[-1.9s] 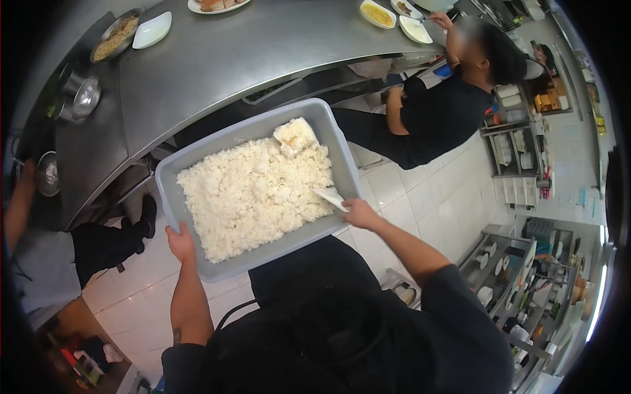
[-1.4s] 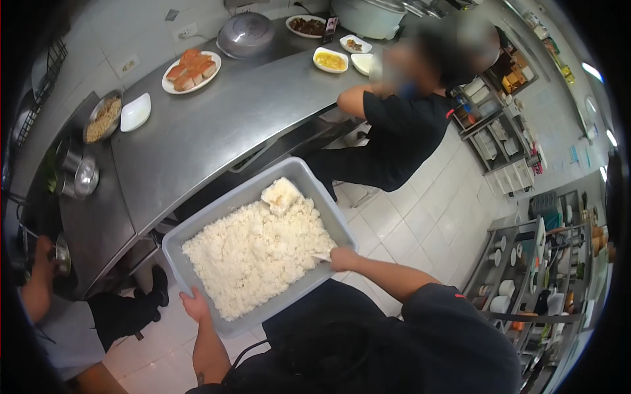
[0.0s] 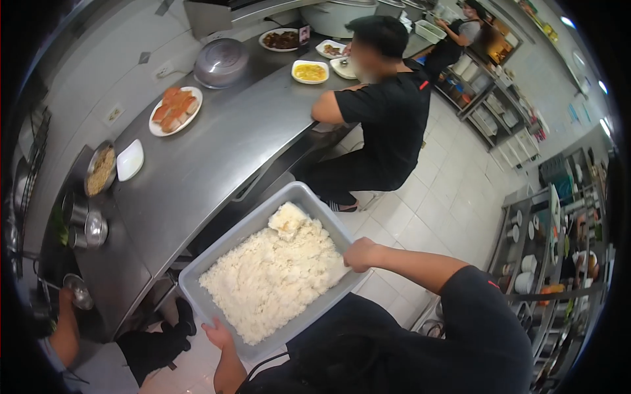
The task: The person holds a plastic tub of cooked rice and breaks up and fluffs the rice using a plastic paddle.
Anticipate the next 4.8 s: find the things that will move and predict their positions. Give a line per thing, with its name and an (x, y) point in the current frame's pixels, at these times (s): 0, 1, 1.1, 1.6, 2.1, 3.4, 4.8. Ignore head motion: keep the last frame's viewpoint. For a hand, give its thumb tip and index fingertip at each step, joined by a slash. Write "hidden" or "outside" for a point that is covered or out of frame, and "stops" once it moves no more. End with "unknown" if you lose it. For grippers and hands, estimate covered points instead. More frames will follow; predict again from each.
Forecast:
white plastic rice paddle: (342, 262) (333, 276) (340, 274) (329, 286) (330, 257) (319, 261) (298, 259)
right hand: (356, 269)/(355, 263) (343, 275)/(344, 274) (353, 274)/(354, 272) (342, 284)/(342, 281) (345, 260)/(341, 257) (334, 272)/(329, 266) (307, 258)/(306, 256)

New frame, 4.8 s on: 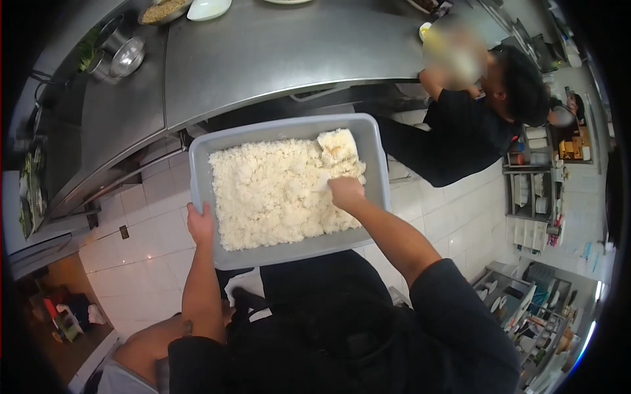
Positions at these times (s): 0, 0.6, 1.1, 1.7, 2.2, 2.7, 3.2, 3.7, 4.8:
white plastic rice paddle: (330, 187) (315, 180) (336, 195) (305, 186) (296, 189) (314, 205) (287, 197) (310, 236) (327, 235)
right hand: (340, 192)/(338, 189) (326, 186)/(328, 184) (352, 209)/(353, 198) (316, 205)/(318, 191) (308, 198)/(306, 191) (337, 219)/(334, 205) (297, 210)/(300, 197) (317, 245)/(320, 239) (341, 236)/(341, 230)

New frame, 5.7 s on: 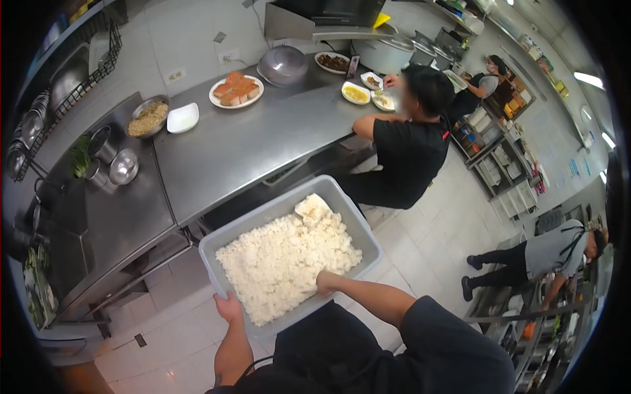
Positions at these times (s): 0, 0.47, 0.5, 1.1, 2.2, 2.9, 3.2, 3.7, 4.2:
white plastic rice paddle: (328, 277) (326, 279) (326, 276) (321, 277) hidden (320, 207) (331, 218) (329, 222) (340, 219)
right hand: (326, 290)/(326, 287) (345, 289)/(337, 279) (346, 284)/(338, 275) (338, 282)/(330, 272) (323, 202)/(322, 199) (329, 215)/(329, 216) (342, 235)/(335, 223) (342, 239)/(337, 231) (358, 225)/(355, 221)

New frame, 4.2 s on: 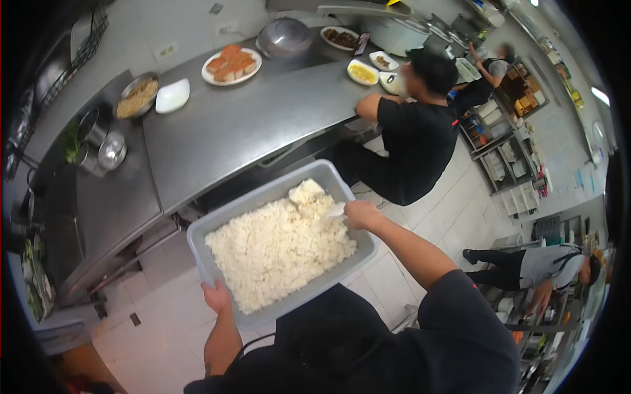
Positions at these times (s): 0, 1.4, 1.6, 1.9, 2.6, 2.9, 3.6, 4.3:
white plastic rice paddle: (335, 212) (331, 239) (338, 203) (333, 204) (321, 205) (324, 207) (331, 212) (339, 234)
right hand: (354, 219)/(352, 214) (348, 254)/(345, 245) (349, 218)/(350, 218) (321, 196)/(323, 198) (338, 210)/(336, 208) (323, 220)/(322, 216) (339, 223)/(340, 221) (354, 246)/(353, 242)

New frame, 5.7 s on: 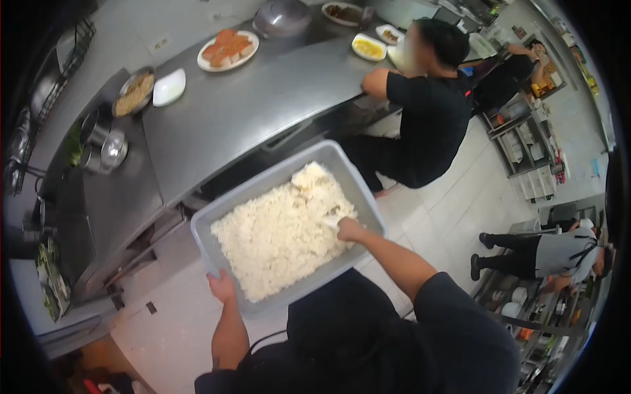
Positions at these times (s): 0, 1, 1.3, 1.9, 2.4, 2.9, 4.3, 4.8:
white plastic rice paddle: (332, 223) (333, 192) (332, 200) (334, 218) (337, 234) (323, 210) hidden (346, 218)
right hand: (342, 229)/(342, 224) (355, 190)/(351, 189) (346, 211)/(339, 202) (353, 203)/(348, 199) (364, 239)/(350, 229) (336, 220)/(333, 213) (359, 220)/(358, 218) (368, 226)/(363, 216)

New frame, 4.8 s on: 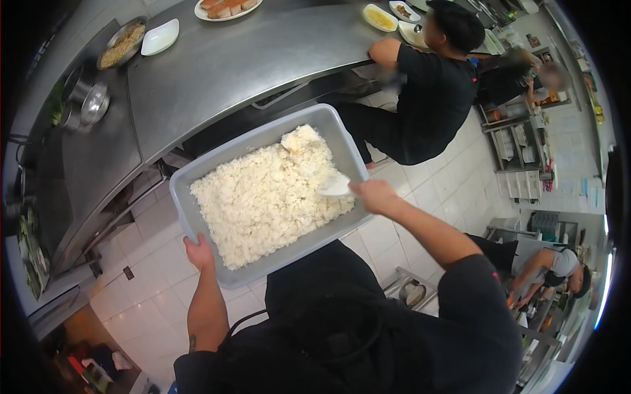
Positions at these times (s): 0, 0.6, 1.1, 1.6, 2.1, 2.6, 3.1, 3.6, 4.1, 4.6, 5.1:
white plastic rice paddle: (337, 187) (340, 188) (334, 201) (336, 190) (344, 190) (331, 202) (315, 184) (322, 167) (306, 186) (286, 166) (289, 162)
right hand: (359, 198)/(355, 187) (364, 201)/(354, 188) (343, 210)/(340, 196) (349, 200)/(345, 188) (369, 204)/(362, 192) (342, 215)/(341, 206) (324, 196)/(322, 187) (346, 177)/(338, 166) (315, 204)/(315, 187) (296, 173)/(294, 167) (316, 172)/(305, 158)

